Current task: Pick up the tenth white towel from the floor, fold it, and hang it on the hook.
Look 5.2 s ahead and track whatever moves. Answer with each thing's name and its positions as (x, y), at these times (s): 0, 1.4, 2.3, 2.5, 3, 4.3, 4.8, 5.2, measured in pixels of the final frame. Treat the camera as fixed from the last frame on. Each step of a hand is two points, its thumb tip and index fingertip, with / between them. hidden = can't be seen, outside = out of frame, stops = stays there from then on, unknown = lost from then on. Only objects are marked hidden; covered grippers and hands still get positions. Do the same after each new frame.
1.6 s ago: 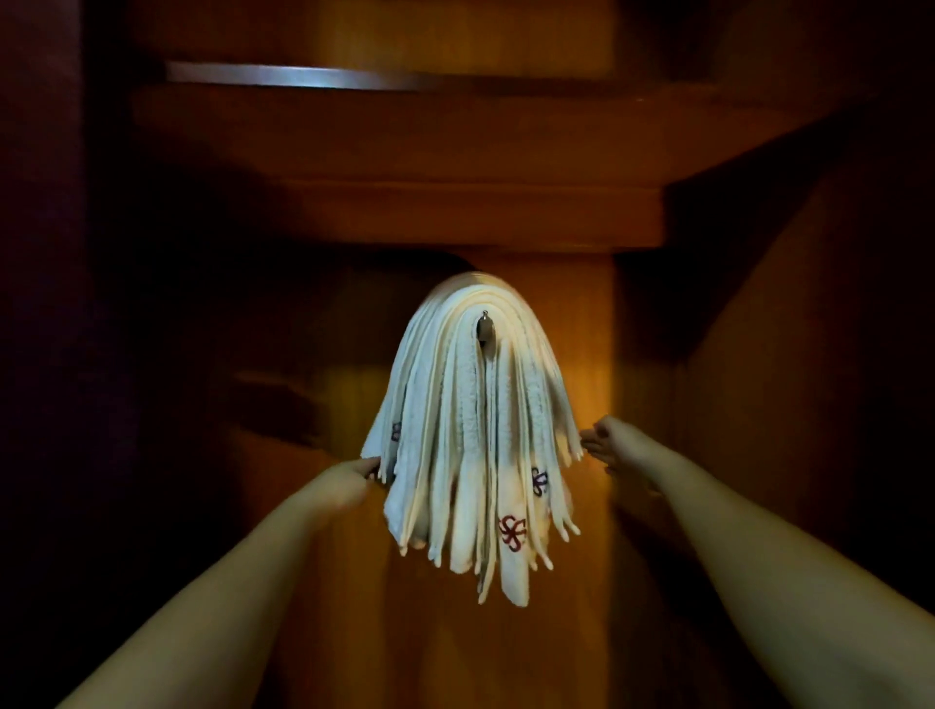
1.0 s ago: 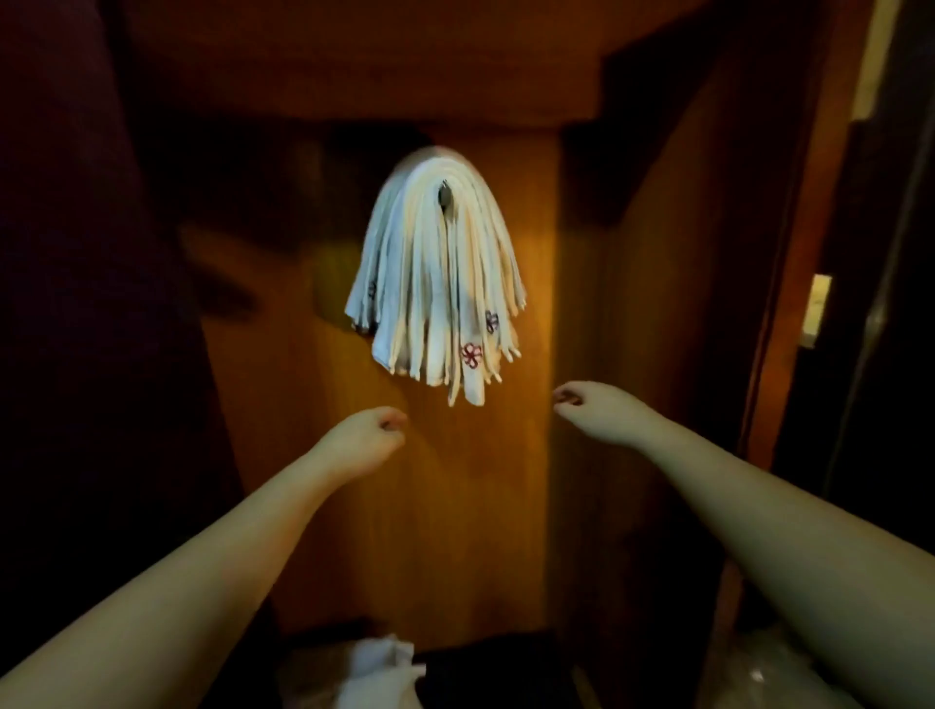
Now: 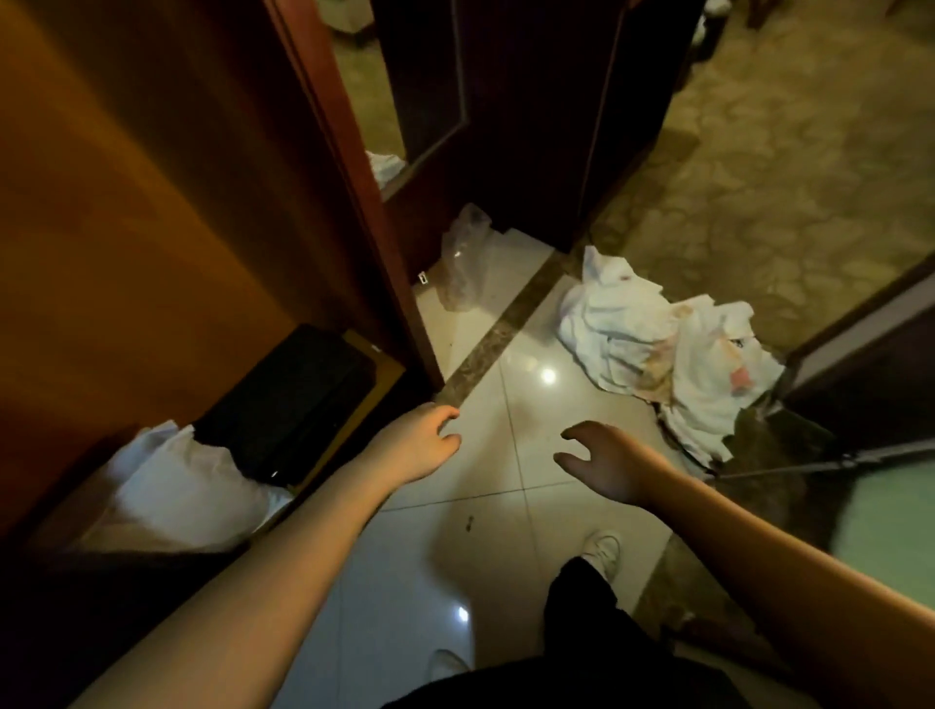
white towel with red flower: (703, 373) (703, 373) (688, 379) (690, 371) (694, 334) (708, 93) (565, 174) (456, 239)
left hand: (462, 431)/(458, 405) (661, 267)/(656, 274) (688, 325)/(685, 328) (702, 311)/(688, 324) (718, 281)/(713, 282) (732, 9)/(732, 15) (553, 60)/(537, 19) (419, 59)/outside
right hand: (554, 453)/(561, 432) (725, 310)/(725, 322) (708, 325)/(716, 329) (711, 319)/(710, 318) (744, 293)/(726, 304) outside outside outside

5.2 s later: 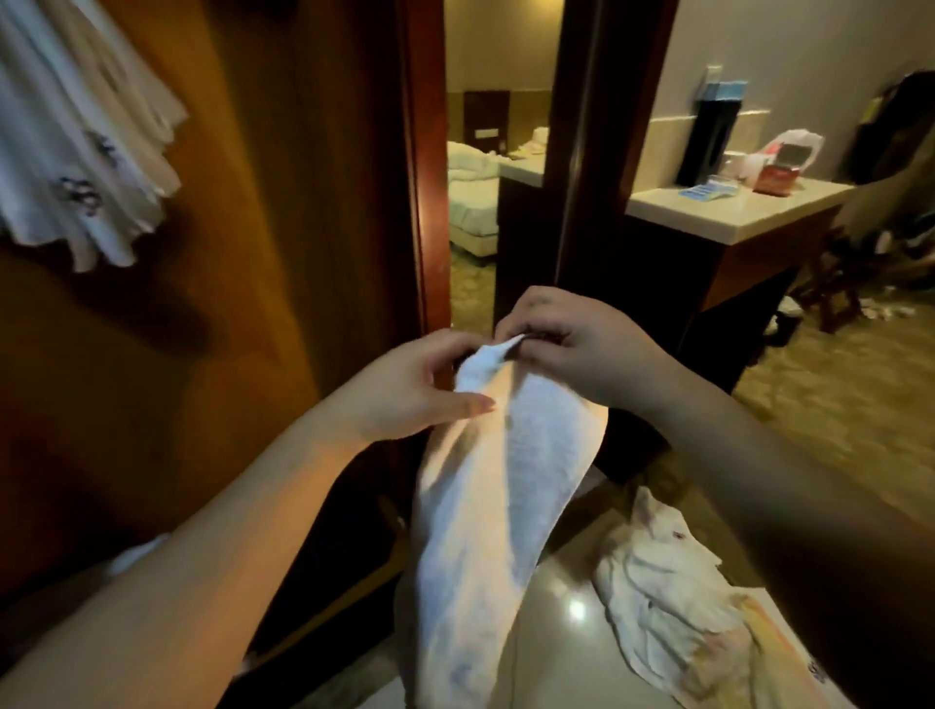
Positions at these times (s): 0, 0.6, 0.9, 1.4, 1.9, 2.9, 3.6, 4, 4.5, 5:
white towel with red flower: (489, 512) outside outside outside outside hidden hidden outside hidden outside
left hand: (493, 402)/(506, 344) (130, 614)/(60, 616) outside unknown
right hand: (511, 347)/(489, 347) (220, 468)/(177, 482) (6, 497)/outside outside outside unknown

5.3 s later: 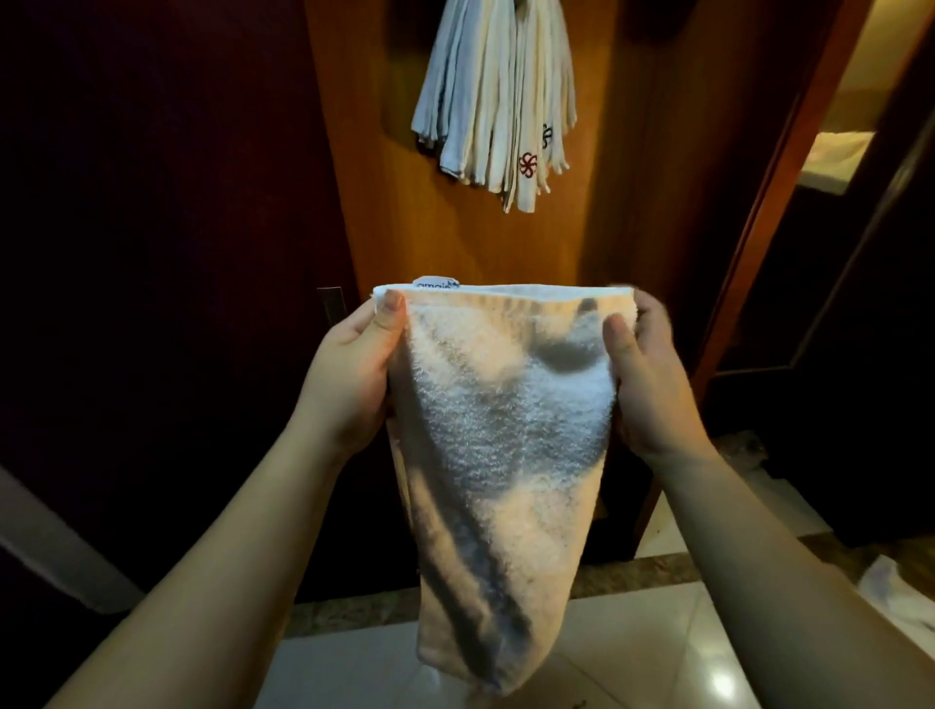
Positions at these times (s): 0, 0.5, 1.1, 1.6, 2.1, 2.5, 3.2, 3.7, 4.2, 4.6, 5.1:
white towel with red flower: (504, 475) (500, 484) (544, 459) (549, 449) (541, 459) (567, 469) (600, 499) (585, 486) (583, 478) (549, 482) (528, 458)
left hand: (400, 287)/(446, 290) (400, 268)/(451, 273) (448, 236)/(491, 247) (450, 230)/(498, 240) (446, 240)/(490, 244) (455, 254)/(497, 257) (565, 255)/(578, 263) (523, 225)/(562, 236) (546, 314)/(517, 324) (524, 305)/(520, 239) (498, 233)/(512, 217)
right hand: (592, 312)/(602, 293) (605, 327)/(593, 340) (664, 292)/(623, 311) (684, 278)/(647, 323) (663, 299)/(607, 297) (721, 275)/(622, 291) (629, 284)/(558, 304) (614, 285)/(564, 275) (592, 295)/(565, 272) (589, 302)/(583, 296) (628, 304)/(545, 322)

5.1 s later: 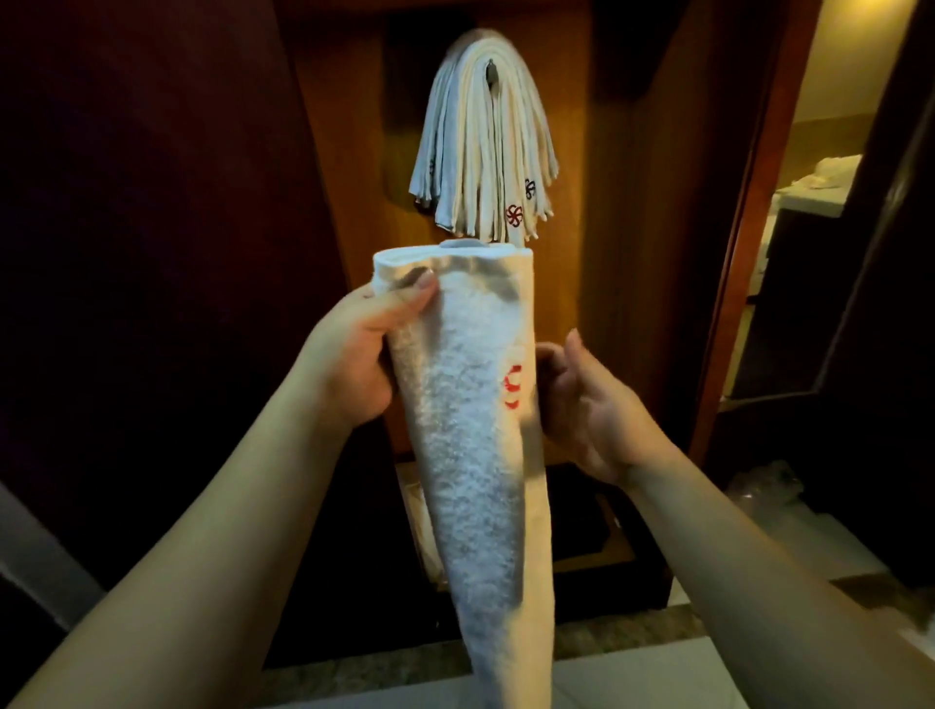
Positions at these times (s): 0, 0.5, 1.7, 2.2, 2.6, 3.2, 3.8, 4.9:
white towel with red flower: (482, 482) (469, 472) (462, 466) (483, 447) (473, 472) (473, 503) (533, 464) (579, 338)
left hand: (438, 284)/(459, 268) (411, 227)/(437, 218) (424, 178)/(428, 177) (389, 186)/(394, 193) (381, 229)/(377, 238) (416, 275)/(413, 280) (499, 458)/(482, 440) (343, 457)/(346, 446)
right hand: (558, 337)/(498, 358) (491, 435)/(479, 422) (465, 451)/(462, 452) (529, 407)/(513, 422) (490, 514)/(480, 507) (482, 540)/(467, 540) (536, 392)/(516, 409) (639, 293)/(670, 305)

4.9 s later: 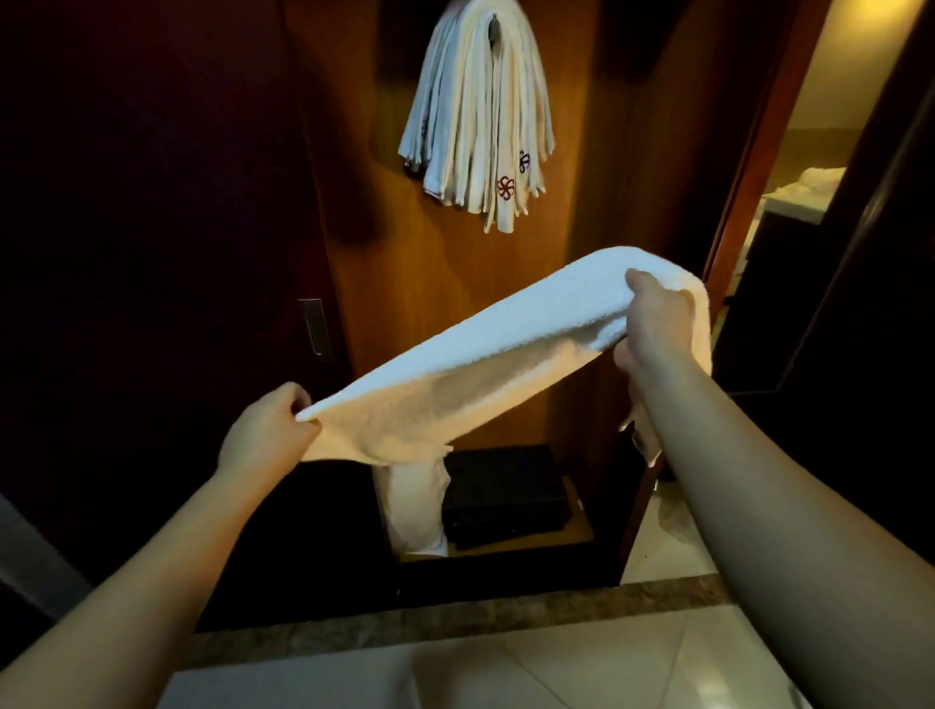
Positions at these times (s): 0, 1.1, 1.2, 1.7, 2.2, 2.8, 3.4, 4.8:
white towel with red flower: (562, 314) (548, 342) (543, 341) (546, 374) (542, 385) (512, 295) (491, 189) (499, 19)
left hand: (310, 420)/(314, 408) (281, 376)/(291, 356) (284, 368)/(291, 341) (296, 447)/(272, 457) (341, 521)/(323, 503) (426, 544)/(410, 525) (548, 307)/(532, 292) outside/(467, 32)
right hand: (627, 272)/(655, 289) (647, 298)/(643, 310) (660, 305)/(652, 316) (657, 350)/(633, 333) (632, 347)/(621, 343) (546, 248)/(531, 253) (500, 135)/(497, 156) (567, 7)/(550, 35)

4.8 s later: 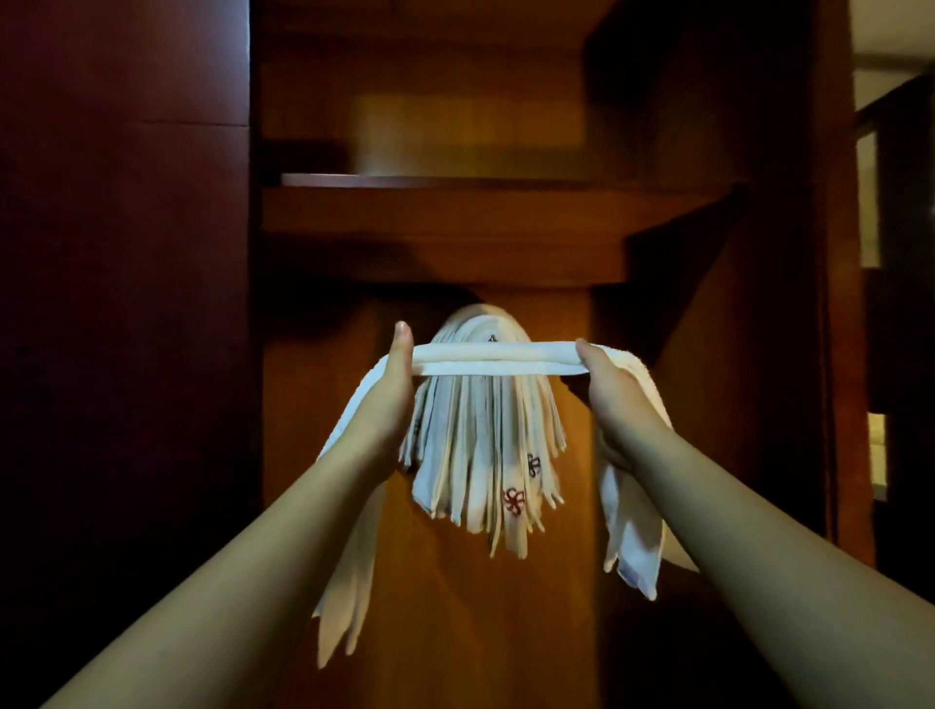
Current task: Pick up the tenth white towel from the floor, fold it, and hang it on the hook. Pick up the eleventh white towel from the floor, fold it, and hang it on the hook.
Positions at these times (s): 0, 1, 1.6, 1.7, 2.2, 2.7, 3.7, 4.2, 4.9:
white towel with red flower: (497, 358) (489, 301) (488, 312) (488, 312) (486, 319) (489, 316) hidden hidden hidden
left hand: (417, 337)/(458, 374) (439, 270)/(460, 305) (432, 371)/(422, 349) (421, 374)/(395, 338) (434, 398)/(437, 408) (427, 435)/(457, 443) outside outside outside
right hand: (575, 344)/(558, 369) (535, 289)/(535, 308) (542, 359)/(556, 348) (554, 361)/(578, 335) (539, 385)/(541, 396) (554, 410)/(522, 425) outside outside unknown

